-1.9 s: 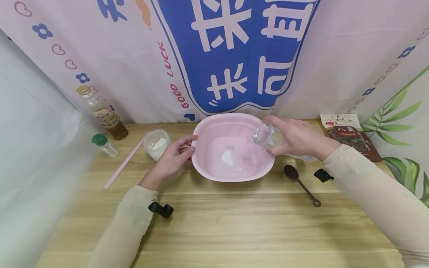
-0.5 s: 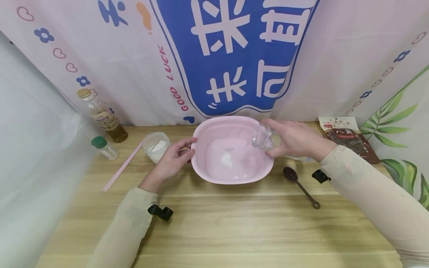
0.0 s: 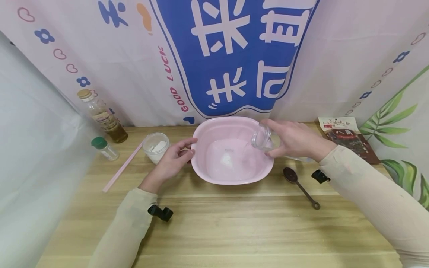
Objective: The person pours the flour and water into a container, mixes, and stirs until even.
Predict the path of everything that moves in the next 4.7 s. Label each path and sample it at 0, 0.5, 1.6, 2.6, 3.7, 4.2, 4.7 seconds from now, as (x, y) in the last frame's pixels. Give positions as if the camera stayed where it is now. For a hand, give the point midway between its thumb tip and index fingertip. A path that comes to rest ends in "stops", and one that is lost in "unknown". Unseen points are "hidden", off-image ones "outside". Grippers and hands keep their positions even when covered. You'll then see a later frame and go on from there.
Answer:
clear water carafe: (276, 141) (276, 142) (280, 142) (301, 134) (317, 129) stops
right hand: (257, 139) (257, 139) (261, 137) (289, 119) (315, 110) stops

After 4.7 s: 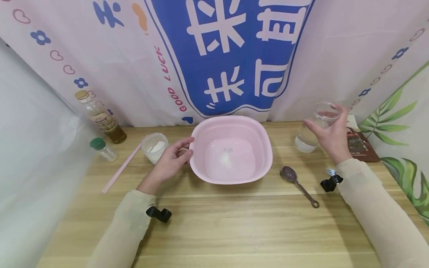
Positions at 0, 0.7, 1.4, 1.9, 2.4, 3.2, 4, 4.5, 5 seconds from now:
brown long-handled spoon: (298, 185) (298, 185) (298, 185) (298, 185) (298, 184) (298, 173) (266, 151) (256, 148) (253, 141)
right hand: (312, 110) (326, 120) (310, 161) (300, 188) (298, 193) (297, 183) (271, 156) (259, 150) (258, 144)

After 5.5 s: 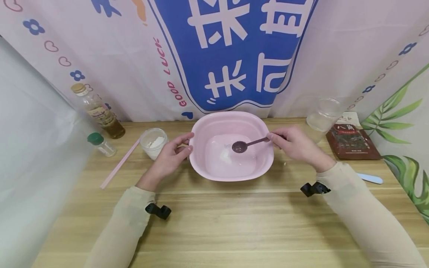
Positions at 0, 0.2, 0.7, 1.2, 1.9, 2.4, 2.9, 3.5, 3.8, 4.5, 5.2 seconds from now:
brown long-handled spoon: (253, 143) (254, 148) (256, 153) (256, 150) (257, 144) (249, 135) (235, 138) (247, 132) (250, 135) (241, 143) (244, 142)
right hand: (262, 140) (261, 139) (258, 144) (260, 143) (260, 137) (255, 129) (238, 130) (251, 124) (254, 127) (248, 140) (250, 138)

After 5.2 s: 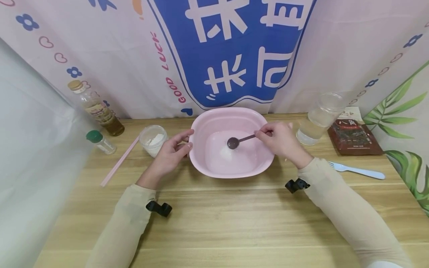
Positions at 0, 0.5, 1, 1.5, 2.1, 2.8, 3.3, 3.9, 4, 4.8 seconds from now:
brown long-handled spoon: (245, 138) (239, 143) (246, 142) (249, 137) (241, 144) (245, 140) (235, 153) (246, 136) (246, 136) (247, 148)
right hand: (251, 135) (245, 139) (254, 137) (257, 134) (248, 139) (250, 137) (240, 148) (248, 135) (247, 136) (251, 145)

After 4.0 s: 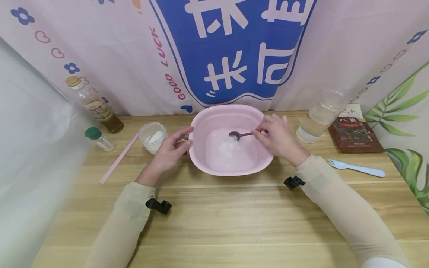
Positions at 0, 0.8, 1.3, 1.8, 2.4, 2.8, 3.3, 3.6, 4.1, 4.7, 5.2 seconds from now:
brown long-handled spoon: (246, 134) (247, 146) (241, 143) (246, 149) (248, 138) (246, 143) (242, 151) (238, 152) (247, 139) (235, 155) (248, 138)
right hand: (247, 134) (251, 143) (244, 144) (250, 149) (250, 138) (249, 143) (245, 153) (242, 154) (250, 141) (241, 154) (251, 140)

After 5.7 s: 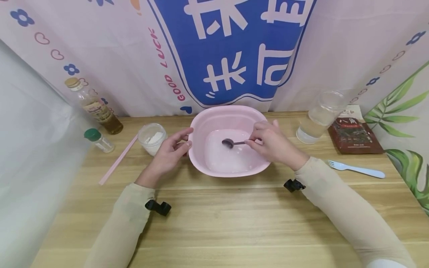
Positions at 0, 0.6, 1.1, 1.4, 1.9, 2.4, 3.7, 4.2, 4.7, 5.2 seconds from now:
brown long-handled spoon: (239, 143) (236, 157) (240, 139) (238, 141) (241, 153) (250, 139) (254, 138) (256, 151) (234, 149) (248, 141)
right hand: (242, 145) (241, 155) (243, 140) (240, 144) (246, 151) (251, 141) (258, 136) (257, 144) (238, 149) (251, 139)

